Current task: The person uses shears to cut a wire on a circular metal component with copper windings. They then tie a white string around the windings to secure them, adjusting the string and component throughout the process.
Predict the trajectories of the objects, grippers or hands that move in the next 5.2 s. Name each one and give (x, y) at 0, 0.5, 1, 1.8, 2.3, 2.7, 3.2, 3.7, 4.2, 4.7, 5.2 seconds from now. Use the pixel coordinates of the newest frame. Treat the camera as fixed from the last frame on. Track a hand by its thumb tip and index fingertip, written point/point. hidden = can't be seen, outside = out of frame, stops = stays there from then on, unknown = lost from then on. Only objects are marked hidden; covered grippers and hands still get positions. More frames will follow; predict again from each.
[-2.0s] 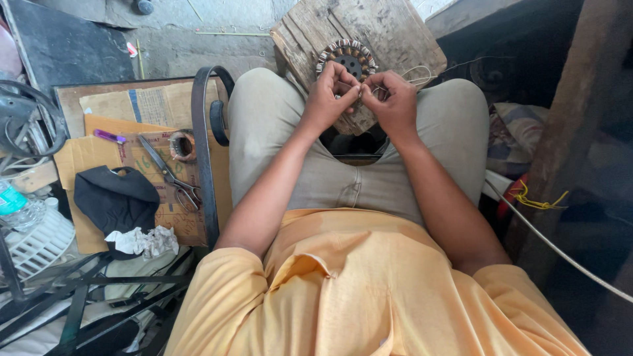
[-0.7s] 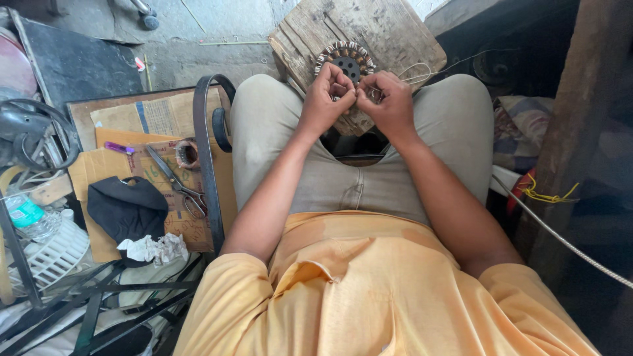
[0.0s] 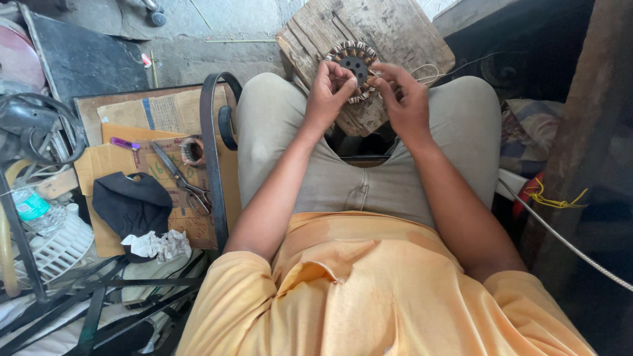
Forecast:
left hand: (354, 80)/(341, 73) (354, 79)/(341, 74) (358, 81)/(344, 76) (360, 84)/(349, 79) (363, 86)/(352, 79) (365, 89)/(354, 79) (365, 91)/(367, 83) (363, 92)/(366, 84) (367, 84)/(363, 84) stops
right hand: (377, 80)/(377, 68) (369, 85)/(373, 78) (372, 81)/(374, 75) (369, 83)/(374, 63) (369, 82)/(368, 79) (377, 78)/(374, 75) (377, 79)/(376, 75) (378, 79)/(378, 76) (373, 84)/(375, 82) (372, 86)/(371, 84) (372, 84)/(370, 85)

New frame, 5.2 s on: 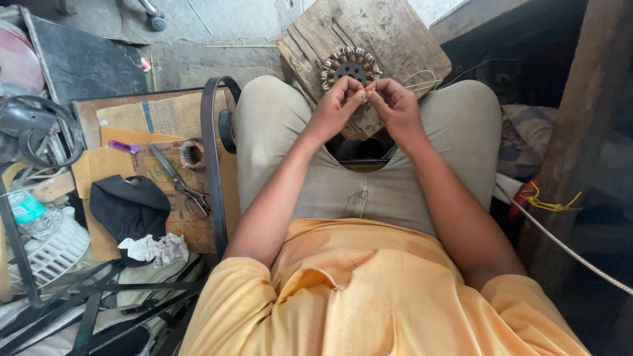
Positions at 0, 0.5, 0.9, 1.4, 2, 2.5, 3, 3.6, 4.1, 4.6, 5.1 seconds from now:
right hand: (369, 92)/(366, 93) (372, 90)/(368, 88) (376, 85)/(374, 84) (376, 84)/(376, 82) (372, 98)/(373, 90) (371, 98)/(368, 89) (369, 101)/(368, 92) (369, 94)/(371, 93) (368, 92)/(370, 94) (372, 88)/(375, 90) (366, 90)/(371, 88)

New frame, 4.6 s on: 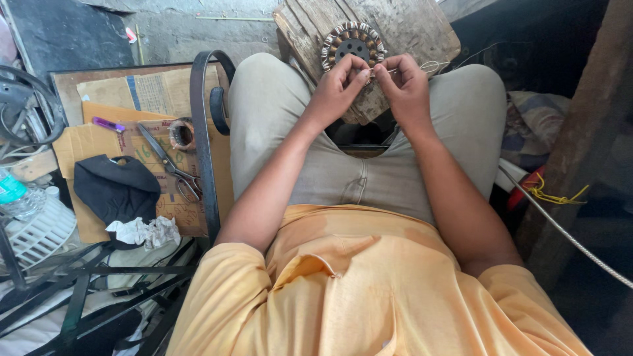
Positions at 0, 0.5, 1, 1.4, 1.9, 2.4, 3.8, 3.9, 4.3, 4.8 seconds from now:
white string: (388, 71) (387, 71) (389, 70) (390, 66) (388, 69) (388, 68) (387, 70) (386, 69) (377, 72) (375, 70)

